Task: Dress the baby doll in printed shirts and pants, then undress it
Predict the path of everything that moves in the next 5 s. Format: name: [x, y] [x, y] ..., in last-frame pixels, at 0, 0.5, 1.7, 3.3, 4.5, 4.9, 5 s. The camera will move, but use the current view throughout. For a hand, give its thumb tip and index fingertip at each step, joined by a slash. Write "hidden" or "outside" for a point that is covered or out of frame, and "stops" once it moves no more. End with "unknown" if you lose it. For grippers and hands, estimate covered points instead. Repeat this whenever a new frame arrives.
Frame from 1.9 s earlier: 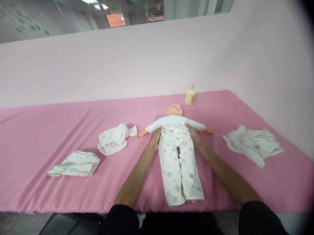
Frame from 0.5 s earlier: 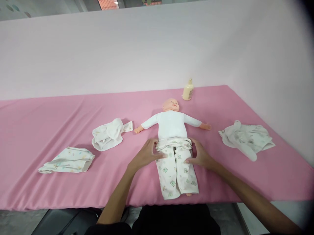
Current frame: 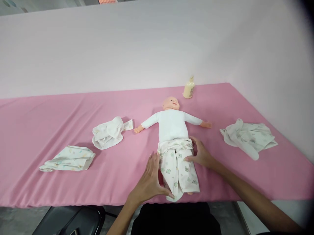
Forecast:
white baby pants with green print: [178, 165] [177, 164] [177, 163] [177, 172] [181, 177] [183, 182] [182, 182]
left hand: [173, 199]/[157, 153] [177, 202]/[159, 156] [165, 139]/[156, 138] [177, 193]/[159, 168] unknown
right hand: [185, 159]/[188, 137] [186, 156]/[188, 138] [187, 148]/[188, 141] [163, 152]/[164, 148] [191, 160]/[189, 153] [196, 185]/[194, 178] [196, 198]/[193, 171]

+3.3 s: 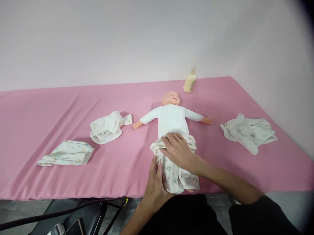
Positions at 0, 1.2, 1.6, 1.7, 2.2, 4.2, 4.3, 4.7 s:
white baby pants with green print: [177, 166] [181, 170] [182, 176] [182, 176] [181, 177] [183, 207] [183, 208] [186, 217]
right hand: [163, 147]/[164, 143] [191, 155]/[189, 147] [195, 178]/[193, 172] [195, 190]/[192, 165] [184, 191]/[194, 167] [197, 211]/[193, 199] [196, 215]/[192, 200] outside/[215, 208]

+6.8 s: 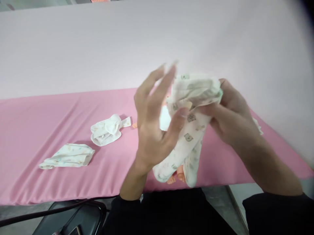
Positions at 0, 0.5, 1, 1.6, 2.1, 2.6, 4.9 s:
white baby pants with green print: [189, 127] [202, 128] [202, 134] [239, 126] [234, 126] [241, 128] [237, 130]
plain white baby shirt: [107, 130] [107, 130] [107, 130] [107, 130] [107, 130] [107, 130] [134, 154]
left hand: [189, 112]/[187, 76] [210, 130]/[199, 134] [210, 134]/[214, 121] [185, 112]/[188, 103] [163, 110]/[164, 103] [118, 122]/[109, 121] [114, 132]/[111, 127]
right hand: [197, 105]/[203, 93] [231, 92]/[243, 76] [204, 139]/[205, 124] [241, 128]/[254, 126] [231, 125]/[242, 119] [227, 127]/[232, 123] [152, 144]/[149, 140]

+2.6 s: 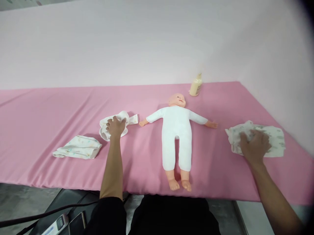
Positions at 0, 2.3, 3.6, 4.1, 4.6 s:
plain white baby shirt: [115, 126] [140, 156] [125, 164] [139, 130] [136, 130]
left hand: [125, 119]/[117, 116] [121, 130]/[118, 123] unknown
right hand: [241, 135]/[248, 131] [159, 147]/[155, 141] [185, 142]/[197, 139] [163, 106]/[163, 107] [153, 110]/[155, 110]

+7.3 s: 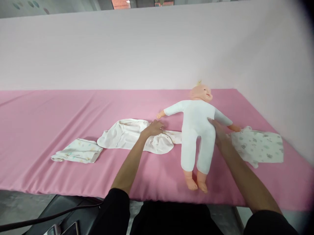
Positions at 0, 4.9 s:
plain white baby shirt: [136, 136] [148, 129]
baby doll with white cloth body: [199, 125] [173, 131]
left hand: [161, 132]/[165, 132] [163, 117]/[164, 119]

